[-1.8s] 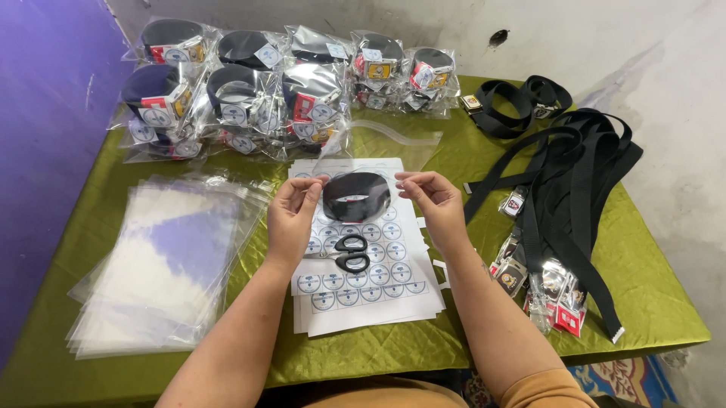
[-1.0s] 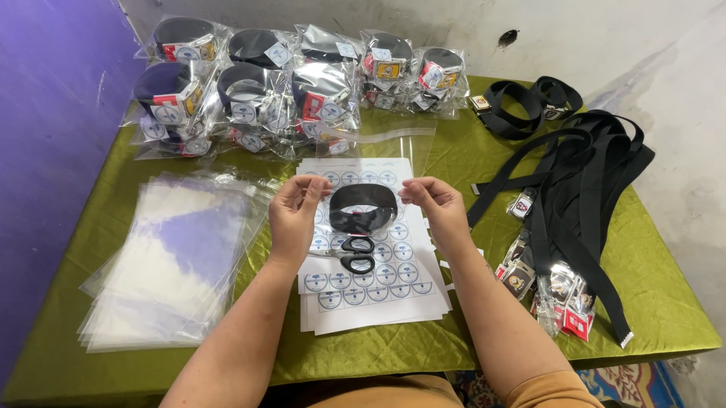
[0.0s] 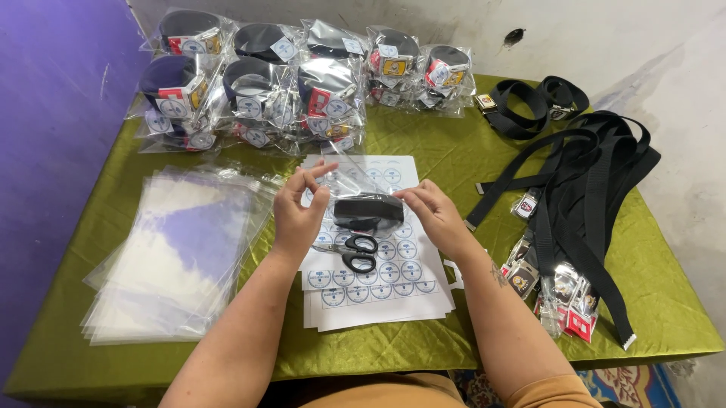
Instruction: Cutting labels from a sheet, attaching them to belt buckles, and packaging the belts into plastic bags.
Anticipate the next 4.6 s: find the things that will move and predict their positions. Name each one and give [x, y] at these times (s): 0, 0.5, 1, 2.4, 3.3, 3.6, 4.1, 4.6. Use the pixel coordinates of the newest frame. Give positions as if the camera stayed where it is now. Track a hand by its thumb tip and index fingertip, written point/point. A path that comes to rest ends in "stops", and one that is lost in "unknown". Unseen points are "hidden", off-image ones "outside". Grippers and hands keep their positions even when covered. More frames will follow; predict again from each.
coiled black belt in clear plastic bag: [368, 210] [381, 206] [381, 190] [379, 190] [410, 155] [423, 116] [400, 127] [403, 136]
left hand: [326, 187]/[316, 203] [325, 183]/[353, 191] [359, 200]/[352, 182] [353, 193]/[347, 196] [340, 189]/[340, 187] [338, 190]/[337, 187] [342, 194]/[342, 189] [347, 195]/[346, 190]
right hand: [409, 195]/[393, 195] [398, 207]/[402, 194] [408, 184]/[406, 196] [409, 184]/[408, 187] [434, 162]/[437, 157] [446, 120]/[449, 120] [422, 126]/[425, 128] [429, 131]/[430, 134]

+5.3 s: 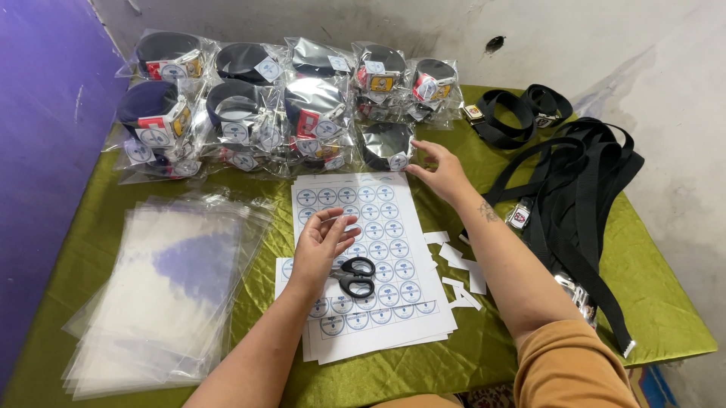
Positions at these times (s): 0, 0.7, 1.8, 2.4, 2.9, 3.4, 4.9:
black belt with purple-and-white buckle: [547, 178] [547, 178] [546, 192] [542, 186] [541, 188] [569, 168] [427, 203]
black-handled scissors: [349, 275] [349, 275] [364, 251] stops
left hand: [343, 218]/[342, 211] [340, 215]/[339, 209] [358, 259]/[355, 251] [364, 258]/[365, 248] [364, 258]/[363, 251] [366, 256]/[366, 250] [380, 192]/[397, 180]
right hand: [407, 168]/[411, 141] [411, 151]/[415, 131] [528, 221]/[525, 209] [512, 209]/[512, 204] [528, 185]/[541, 199] [576, 135]/[578, 152] [422, 220]/[433, 153]

